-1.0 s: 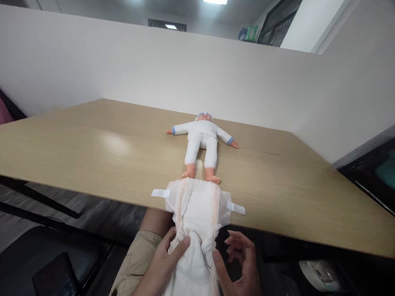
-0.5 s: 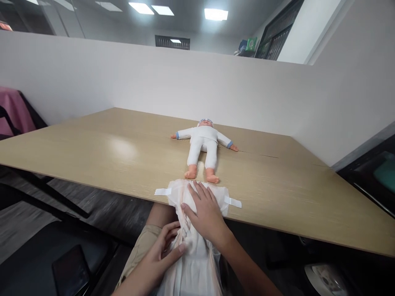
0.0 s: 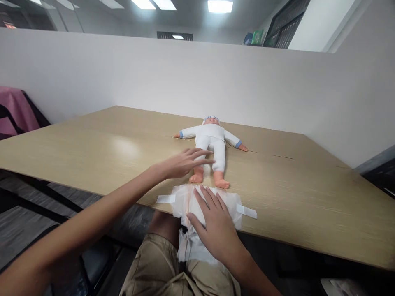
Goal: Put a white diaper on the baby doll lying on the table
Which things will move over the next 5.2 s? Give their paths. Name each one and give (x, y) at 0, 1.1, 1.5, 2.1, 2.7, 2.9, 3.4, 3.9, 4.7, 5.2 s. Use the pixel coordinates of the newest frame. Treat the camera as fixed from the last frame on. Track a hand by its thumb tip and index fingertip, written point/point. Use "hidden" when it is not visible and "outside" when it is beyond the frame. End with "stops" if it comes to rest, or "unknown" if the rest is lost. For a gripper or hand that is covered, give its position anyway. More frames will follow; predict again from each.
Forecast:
baby doll in white outfit: (210, 140) (208, 126) (204, 125) (204, 128) (211, 137) (210, 139) (209, 139) (209, 150) stops
white diaper: (201, 222) (204, 200) (204, 185) (203, 161) (205, 160) (205, 160) (205, 160) (204, 158) (209, 144) (210, 150)
left hand: (190, 166)/(214, 163) (226, 143)/(234, 137) (226, 133)/(233, 128) (222, 139)/(228, 133) (206, 155)/(211, 148) (189, 166)/(200, 160) (180, 167)/(196, 165) (191, 167)/(194, 165) (206, 130)/(202, 135) unknown
right hand: (190, 213)/(194, 190) (193, 183)/(195, 168) unknown

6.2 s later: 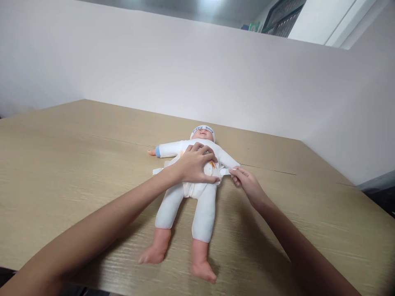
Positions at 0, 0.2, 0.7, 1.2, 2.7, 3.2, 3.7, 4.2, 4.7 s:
white diaper: (197, 177) (197, 177) (196, 178) (194, 174) (190, 173) (194, 175) (194, 177) (193, 175) (196, 175)
left hand: (219, 180)/(216, 163) (218, 179)/(217, 159) (219, 180)/(216, 156) (169, 160)/(170, 147) (175, 146)/(167, 156) (192, 144)/(189, 157) (185, 151)/(183, 148) (182, 202)/(183, 203) (192, 193)/(177, 192)
right hand: (227, 166)/(232, 177) (211, 159)/(218, 167) (215, 177)/(209, 160) (218, 175)/(210, 162) (177, 161)/(177, 150) (190, 152)/(187, 143) (194, 152)/(188, 146) (194, 206)/(190, 204) (198, 195)/(203, 203)

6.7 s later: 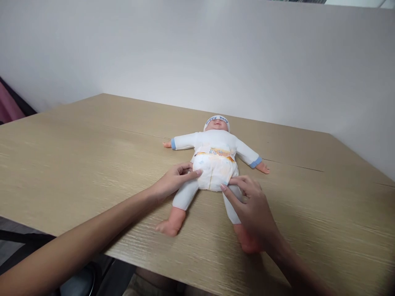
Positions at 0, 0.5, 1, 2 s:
baby doll in white outfit: (215, 162) (215, 162) (215, 162) outside
white diaper: (214, 169) (215, 170) (215, 168) outside
left hand: (203, 170)/(202, 174) (190, 164)/(189, 160) (197, 145)/(190, 141) outside
right hand: (224, 184)/(224, 185) (247, 183)/(247, 172) (241, 151)/(243, 148) outside

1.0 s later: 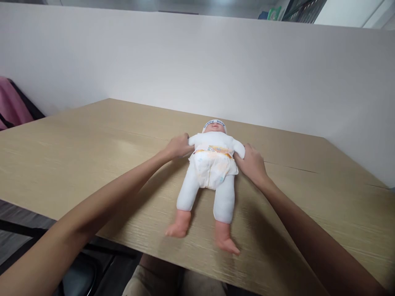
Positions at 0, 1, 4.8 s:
baby doll in white outfit: (212, 162) outside outside
white diaper: (212, 168) outside (204, 279)
left hand: (195, 146)/(189, 142) outside outside
right hand: (237, 151)/(238, 150) outside (215, 271)/(214, 266)

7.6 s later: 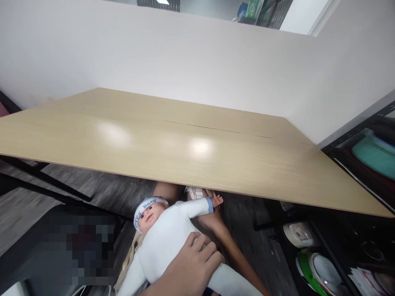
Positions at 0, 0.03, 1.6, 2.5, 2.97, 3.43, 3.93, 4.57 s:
baby doll in white outfit: (179, 257) (179, 256) (193, 256) (202, 168) (203, 140) (203, 127) (203, 125) (201, 123)
left hand: (213, 295)/(217, 264) (214, 295)/(218, 263) (155, 262)/(155, 220) (176, 147)/(172, 144) (179, 127)/(176, 123) (184, 118)/(179, 114) (181, 120)/(178, 114) (187, 122)/(183, 120)
right hand: (194, 204)/(199, 189) (196, 206)/(200, 192) (229, 219)/(211, 202) (229, 154)/(229, 153) (222, 133)/(225, 132) (219, 124)/(224, 122) unknown

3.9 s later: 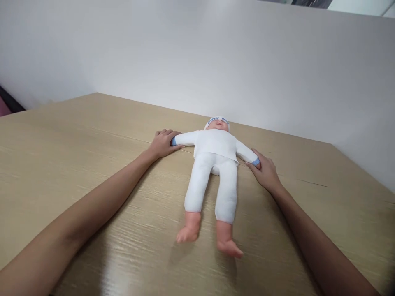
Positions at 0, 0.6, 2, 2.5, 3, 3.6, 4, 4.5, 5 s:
left hand: (184, 146)/(181, 136) (188, 184)/(181, 173) unknown

